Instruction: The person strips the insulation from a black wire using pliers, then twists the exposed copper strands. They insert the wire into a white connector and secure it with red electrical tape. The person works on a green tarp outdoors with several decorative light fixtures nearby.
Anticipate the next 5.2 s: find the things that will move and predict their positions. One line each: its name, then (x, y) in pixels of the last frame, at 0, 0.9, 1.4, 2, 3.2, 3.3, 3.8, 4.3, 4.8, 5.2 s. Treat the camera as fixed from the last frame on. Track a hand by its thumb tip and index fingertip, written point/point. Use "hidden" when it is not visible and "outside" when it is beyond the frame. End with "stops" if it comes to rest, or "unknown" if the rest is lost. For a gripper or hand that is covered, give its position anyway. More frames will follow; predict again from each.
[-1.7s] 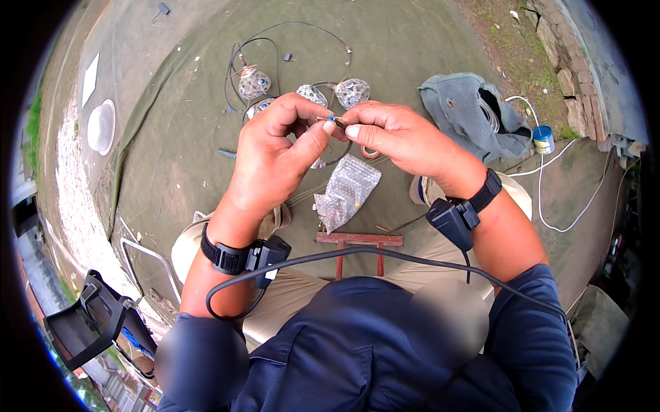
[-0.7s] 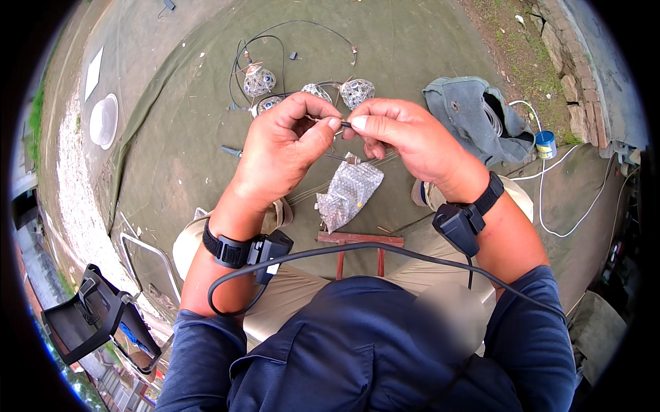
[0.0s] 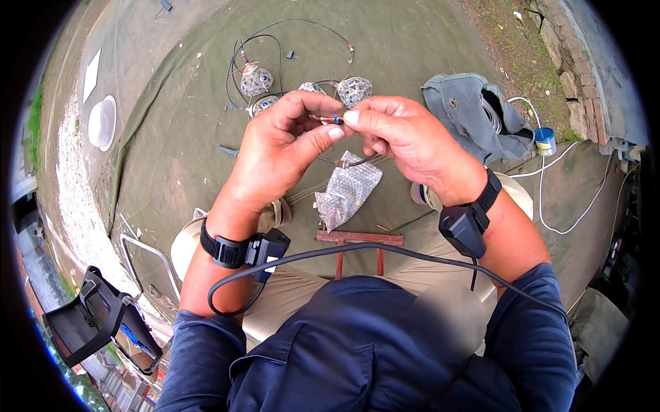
black cable with white connector: (338, 121) (367, 84) (382, 76) (385, 74) (311, 109) (316, 107) (376, 96) (447, 46) (472, 46) (455, 44)
left hand: (336, 132)/(336, 108) (287, 93)/(285, 79) (252, 91)/(248, 81) (182, 88)/(179, 83) (313, 142)/(307, 120) (316, 140)/(305, 114) (323, 132)/(315, 120) (364, 148)/(379, 146) (370, 172)/(373, 167) (371, 172)/(374, 163)
right hand: (352, 112)/(346, 131) (379, 78)/(371, 99) (392, 72)/(385, 90) (394, 71)/(388, 84) (330, 118)/(326, 130) (334, 116)/(330, 127) (389, 108)/(382, 119) (457, 55)/(444, 69) (482, 50)/(470, 57) (466, 45)/(454, 53)

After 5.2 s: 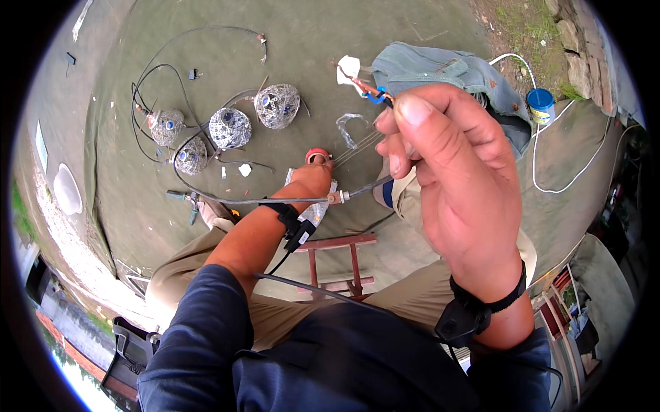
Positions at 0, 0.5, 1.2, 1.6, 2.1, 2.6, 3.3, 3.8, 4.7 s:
black cable with white connector: (384, 98) (374, 96) (393, 154) (299, 195) (207, 245) (183, 247) (180, 288) (181, 291) (174, 294)
red electrical tape roll: (318, 157) (314, 168) (327, 198) (295, 310) (254, 335) (211, 328) (205, 321) (215, 333) (233, 324)
left hand: (326, 183)/(328, 168) (317, 190)/(319, 185) (333, 200)/(326, 181) (297, 308)/(300, 271) (279, 334)/(271, 311) (233, 324)/(241, 316) (228, 326)/(185, 287) (212, 321)/(198, 310) (260, 333)/(222, 280)
right hand: (415, 106)/(383, 121) (398, 99)/(370, 104) (426, 168)/(388, 164) (325, 206)/(307, 202) (218, 255)/(224, 247) (196, 260)/(200, 248) (192, 303)/(197, 286) (190, 306)/(198, 287) (187, 308)/(191, 287)

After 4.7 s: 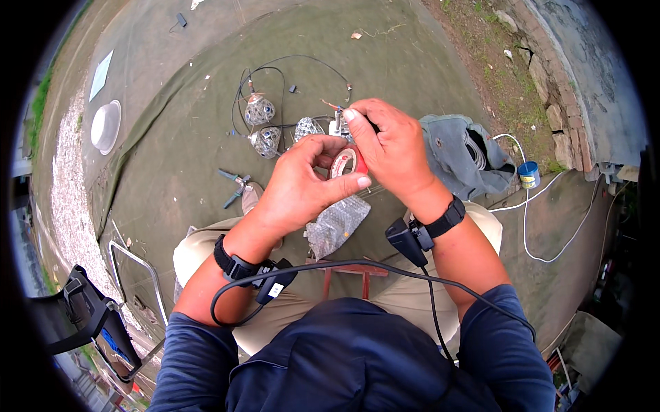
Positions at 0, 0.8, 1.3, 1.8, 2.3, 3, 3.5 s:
black cable with white connector: (342, 110) (353, 103) (361, 100) (357, 102) (362, 100) (345, 110) (337, 119)
red electrical tape roll: (349, 165) (347, 168) (334, 145) (331, 150) (340, 158) (325, 169) (327, 163)
left hand: (363, 182)/(346, 146) (362, 185)/(346, 153) (345, 156)/(331, 129) (346, 164)/(326, 126) (352, 176)/(341, 133) (330, 151)/(336, 148) (329, 142)/(333, 140)
right hand: (351, 116)/(353, 114) (364, 105)/(363, 110) (365, 118)/(362, 110) (355, 136)/(348, 128) (360, 131)/(364, 129) (349, 145)/(352, 140) (345, 121)/(350, 126)

